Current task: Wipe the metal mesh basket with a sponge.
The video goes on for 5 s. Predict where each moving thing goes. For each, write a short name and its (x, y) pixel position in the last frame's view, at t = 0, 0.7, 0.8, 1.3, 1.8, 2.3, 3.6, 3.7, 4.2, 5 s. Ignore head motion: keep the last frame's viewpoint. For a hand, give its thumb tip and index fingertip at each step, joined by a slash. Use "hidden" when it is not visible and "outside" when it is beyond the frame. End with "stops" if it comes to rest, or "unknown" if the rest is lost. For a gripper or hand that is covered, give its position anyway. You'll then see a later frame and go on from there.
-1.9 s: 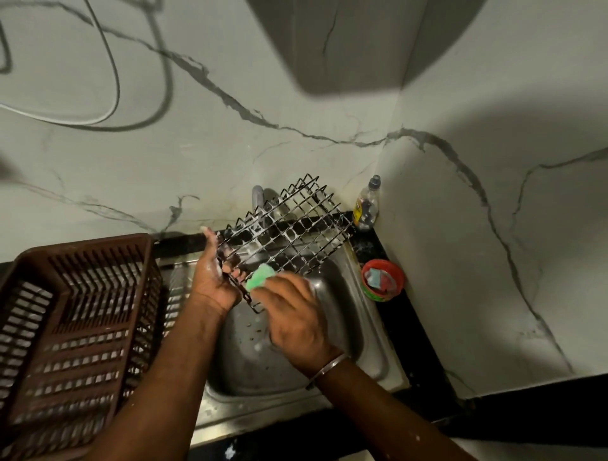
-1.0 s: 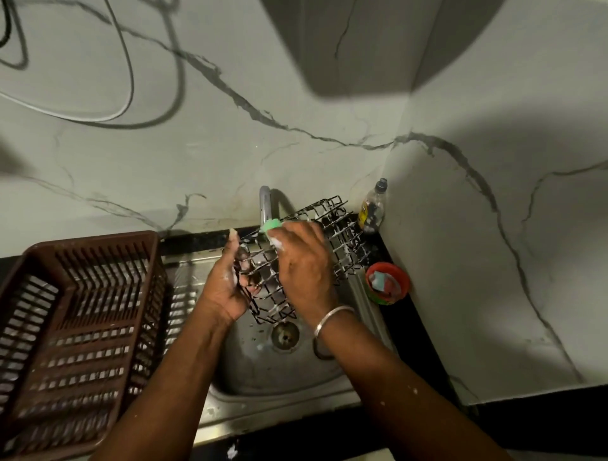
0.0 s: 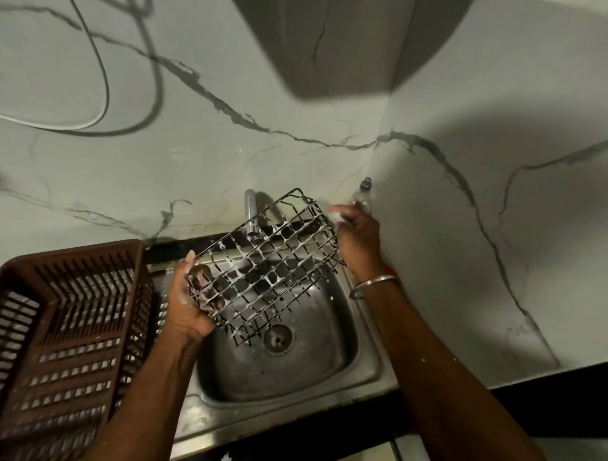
black metal wire mesh basket: (268, 266) (290, 289) (294, 294) (268, 274) (283, 279) (301, 291) (302, 273) (304, 272) (300, 271) (296, 276)
green sponge: hidden hidden hidden hidden hidden (300, 258) (262, 280) (260, 292) (255, 312) (300, 249)
left hand: (202, 253)/(221, 265) (254, 278)/(257, 275) (267, 272)/(262, 265) (253, 244)/(275, 269) (254, 288)/(263, 293) (257, 307)/(258, 274) (252, 289)/(258, 255) (253, 286)/(258, 253) (246, 280)/(254, 253) (242, 275)/(253, 250)
right hand: (340, 224)/(332, 207) (323, 222)/(319, 223) (314, 221)/(315, 223) (286, 276)/(270, 261) (282, 314)/(263, 315) (309, 264)/(302, 253) (259, 293)/(257, 286) (258, 298)/(251, 291) (256, 315)/(253, 313) (304, 264)/(302, 257)

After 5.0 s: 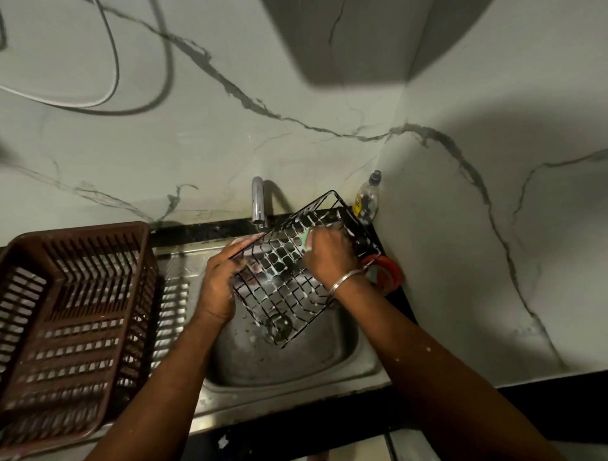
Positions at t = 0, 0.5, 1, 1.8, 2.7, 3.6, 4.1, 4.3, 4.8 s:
green sponge: (305, 240) (282, 266) (268, 312) (293, 270) hidden hidden hidden (305, 293) (285, 283)
left hand: (246, 263)/(258, 238) (245, 258)/(260, 235) (248, 249)/(264, 226) (250, 247)/(265, 224) (251, 250)/(268, 228) (241, 254)/(255, 234) (237, 250)/(251, 232) (239, 250)/(253, 231) (240, 248)/(253, 223)
right hand: (309, 255)/(307, 248) (282, 275)/(281, 272) (257, 294)/(255, 291) (301, 273)/(298, 267) (303, 274)/(299, 269) (310, 271)/(309, 261) (314, 263)/(310, 253) (302, 278)/(296, 273) (297, 293)/(281, 277)

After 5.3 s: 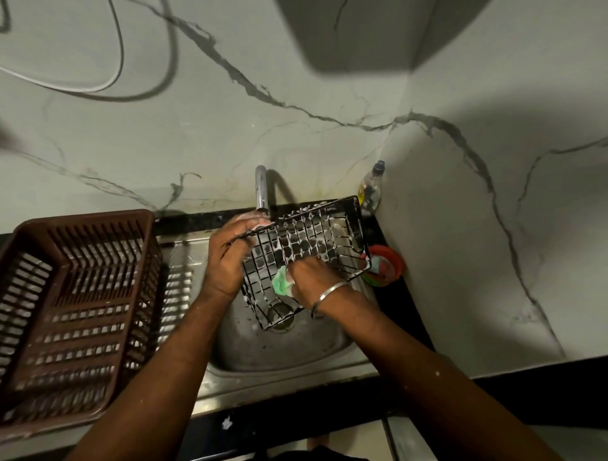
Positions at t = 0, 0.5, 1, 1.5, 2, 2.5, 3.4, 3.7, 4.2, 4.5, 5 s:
black metal wire mesh basket: (304, 257) (311, 251) (311, 253) (311, 252) (316, 243) (315, 243) (316, 245) (312, 244) (316, 247) stops
green sponge: (281, 282) (268, 236) (250, 260) (253, 286) (241, 263) (249, 260) (251, 256) (250, 282) (267, 295) (263, 294) (242, 265)
left hand: (252, 239)/(269, 218) (253, 238)/(268, 217) (247, 240)/(264, 221) (243, 236)/(258, 216) (244, 236)/(258, 215) (244, 235)/(255, 213) (241, 238)/(252, 218) (246, 235)/(252, 220) (242, 236)/(252, 217) (244, 233)/(250, 214) (245, 233)/(258, 212)
right hand: (300, 286)/(292, 274) (277, 246)/(276, 235) (256, 271)/(251, 264) (263, 287)/(257, 291) (256, 279)/(250, 284) (264, 277)/(257, 269) (258, 271)/(255, 259) (259, 285)/(254, 273) (272, 301)/(265, 288) (270, 300)/(262, 287) (243, 261)/(241, 257)

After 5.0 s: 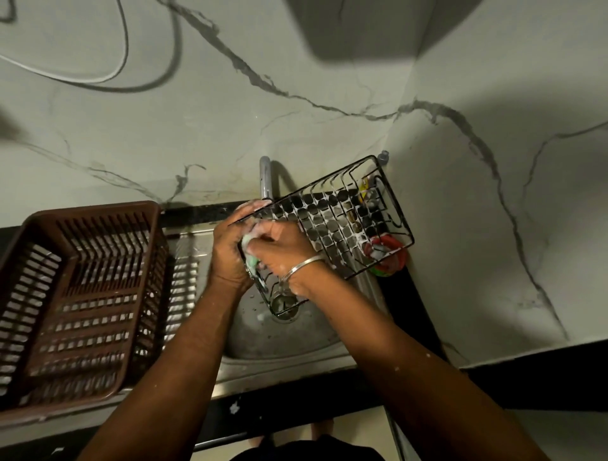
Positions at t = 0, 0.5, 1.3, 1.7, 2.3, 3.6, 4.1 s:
black metal wire mesh basket: (325, 233) (317, 234) (309, 233) (305, 231) (302, 233) (286, 227) (284, 191)
green sponge: (250, 253) (262, 282) (270, 269) (280, 264) (294, 257) (302, 254) (292, 233)
left hand: (252, 221)/(266, 201) (248, 214)/(258, 198) (254, 215)/(260, 194) (252, 210)/(258, 192) (249, 210)/(254, 188) (235, 193)/(242, 172) (275, 231)/(258, 225)
right hand: (251, 249)/(249, 245) (275, 287)/(269, 288) (282, 265)/(271, 258) (296, 265)/(283, 258) (309, 250)/(297, 242) (320, 260)/(310, 257) (307, 242)/(302, 237)

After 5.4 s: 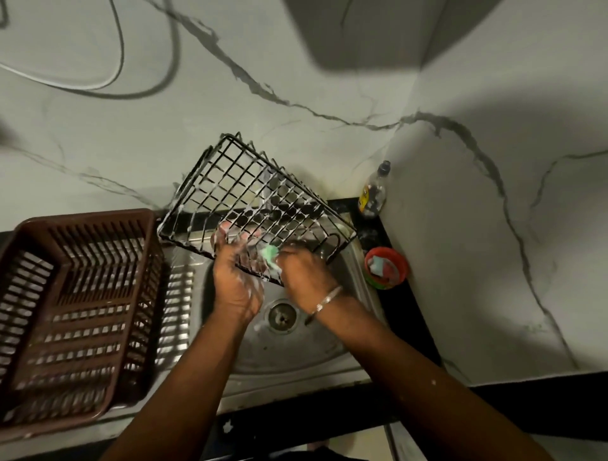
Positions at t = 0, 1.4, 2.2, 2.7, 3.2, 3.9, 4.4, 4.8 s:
black metal wire mesh basket: (252, 209) (287, 212) (292, 201) (289, 202) (294, 204) (306, 211) (300, 208) (323, 195)
green sponge: (270, 256) (281, 255) (270, 257) (265, 279) (290, 265) (289, 254) (286, 272) hidden
left hand: (253, 241)/(237, 220) (259, 205)/(240, 200) (261, 194)/(247, 183) (261, 194)/(238, 190) (265, 193)/(242, 185) (278, 202)/(258, 195) (268, 193)/(262, 189) (293, 207)/(280, 162)
right hand: (291, 273)/(275, 262) (293, 261)/(280, 255) (285, 261)/(276, 259) (282, 289)/(264, 285) (313, 285)/(298, 265) (310, 266)/(298, 253) (297, 281)/(289, 269) (291, 277)/(281, 270)

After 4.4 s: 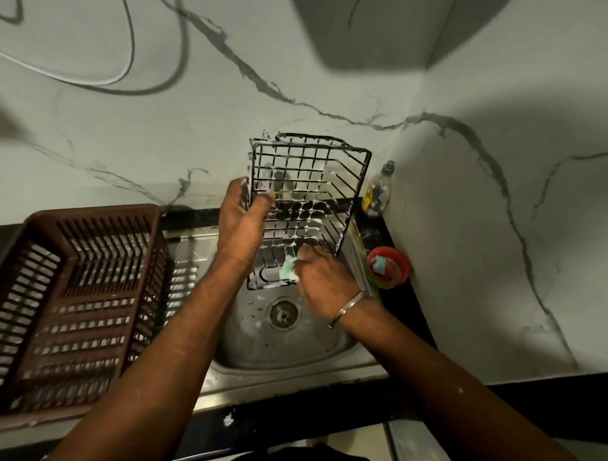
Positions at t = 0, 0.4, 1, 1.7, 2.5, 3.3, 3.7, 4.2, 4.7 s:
black metal wire mesh basket: (304, 205) (327, 193) (317, 204) (312, 218) (311, 215) (311, 215) (298, 224) (294, 227) (285, 231)
green sponge: (289, 269) hidden hidden (260, 267) (274, 239) (275, 251) (282, 267) (298, 234) (299, 257)
left hand: (272, 190)/(267, 186) (297, 204)/(285, 160) (256, 231)/(244, 209) (241, 232)/(239, 205) (247, 223)/(236, 198) (249, 218)/(240, 190) (244, 212)/(234, 190) (244, 213)/(234, 191) (234, 218)/(231, 190)
right hand: (299, 278)/(292, 266) (293, 274)/(284, 267) (261, 263)/(256, 253) (272, 274)/(264, 264) (274, 245)/(272, 233) (291, 264)/(277, 251) (303, 261)/(286, 253) (318, 239)/(307, 232) (321, 263)/(305, 252)

